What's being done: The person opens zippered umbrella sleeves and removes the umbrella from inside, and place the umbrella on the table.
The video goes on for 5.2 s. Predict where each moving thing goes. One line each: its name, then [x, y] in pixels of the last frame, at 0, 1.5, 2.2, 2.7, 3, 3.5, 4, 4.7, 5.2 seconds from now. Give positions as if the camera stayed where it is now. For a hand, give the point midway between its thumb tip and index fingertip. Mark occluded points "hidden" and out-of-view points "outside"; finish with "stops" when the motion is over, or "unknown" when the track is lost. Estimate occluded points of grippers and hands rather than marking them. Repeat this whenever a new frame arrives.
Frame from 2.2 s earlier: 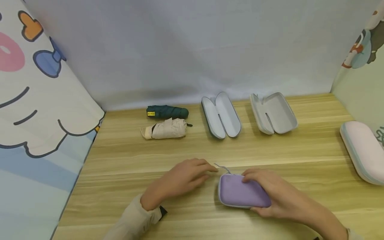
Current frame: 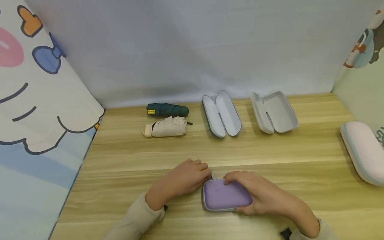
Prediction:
purple zippered umbrella case: [229, 195] [231, 184] [229, 181] [225, 179] [222, 178] [223, 184] [221, 183] [216, 178] [214, 175]
left hand: [206, 175] [200, 181] [200, 190] [202, 190] [201, 189] [194, 175] [194, 171] [199, 184] [204, 198]
right hand: [226, 193] [227, 182] [224, 179] [220, 177] [216, 176] [216, 172] [214, 169] [210, 163] [209, 161]

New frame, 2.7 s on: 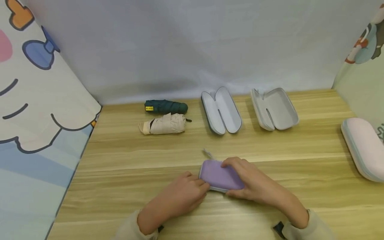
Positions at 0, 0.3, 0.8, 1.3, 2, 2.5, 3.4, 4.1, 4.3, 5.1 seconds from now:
purple zippered umbrella case: [224, 177] [222, 176] [222, 182] [221, 182] [216, 176] [214, 174] [216, 174] [217, 170] [217, 168] [220, 175]
left hand: [202, 188] [201, 187] [194, 173] [194, 169] [199, 183] [204, 196] [204, 200] [195, 184] [193, 182] [190, 171]
right hand: [220, 176] [216, 174] [215, 170] [213, 168] [210, 161] [208, 159] [211, 159] [217, 166] [212, 169] [215, 173]

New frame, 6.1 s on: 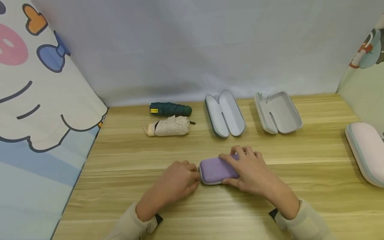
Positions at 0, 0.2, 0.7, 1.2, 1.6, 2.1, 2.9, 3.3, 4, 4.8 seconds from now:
left hand: [196, 179] [198, 182] [202, 185] [202, 180] [197, 171] [196, 170] [202, 175] [206, 179] [210, 186] [205, 179]

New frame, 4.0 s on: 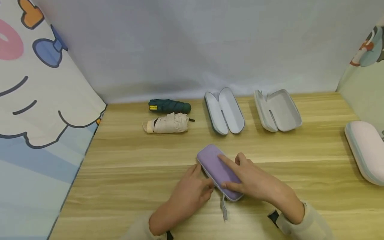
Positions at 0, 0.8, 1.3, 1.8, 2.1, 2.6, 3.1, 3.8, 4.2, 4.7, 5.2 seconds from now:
purple zippered umbrella case: [221, 172] [220, 170] [217, 170] [216, 167] [214, 168] [211, 170] [209, 170] [211, 171] [213, 171] [217, 179] [217, 179]
left hand: [209, 184] [204, 177] [199, 161] [199, 153] [195, 149] [193, 148] [190, 150] [191, 152] [194, 153] [197, 158] [199, 160]
right hand: [216, 167] [217, 163] [219, 161] [214, 157] [205, 158] [201, 166] [208, 164] [212, 165] [215, 165] [220, 167] [220, 167]

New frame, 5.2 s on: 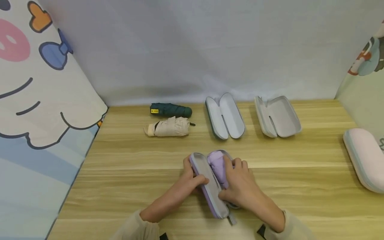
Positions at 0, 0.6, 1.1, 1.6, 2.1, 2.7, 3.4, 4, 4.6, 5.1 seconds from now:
purple zippered umbrella case: [217, 183] [217, 183] [219, 182] [216, 178] [212, 172] [201, 165] [194, 161] [194, 162] [187, 161] [168, 150]
lavender folded umbrella: [226, 175] [232, 166] [254, 151] [262, 155] [262, 155] [265, 156] stops
left hand: [199, 163] [198, 162] [198, 161] [195, 159] [191, 154] [179, 153] [174, 156] [179, 170] [181, 180] [169, 168]
right hand: [220, 171] [226, 161] [244, 147] [250, 149] [250, 149] [269, 149] [344, 148] [359, 150] [361, 151] [360, 158]

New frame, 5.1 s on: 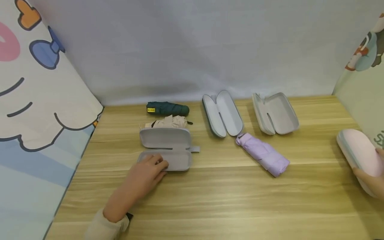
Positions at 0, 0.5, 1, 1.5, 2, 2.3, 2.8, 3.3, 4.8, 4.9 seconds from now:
purple zippered umbrella case: [165, 149] [156, 144] stops
pink zippered umbrella case: [364, 162] [341, 159] [288, 175] [252, 184] [231, 193] [222, 194] [225, 189] [225, 189] [218, 189] [218, 188]
left hand: [167, 168] [158, 161] [160, 158] [171, 165] [195, 182] [202, 188] [202, 188] [202, 188] [203, 185] [203, 183]
right hand: [358, 155] [336, 160] [289, 176] [253, 182] [232, 191] [223, 191] [237, 169] [246, 168] [244, 178] [244, 178]

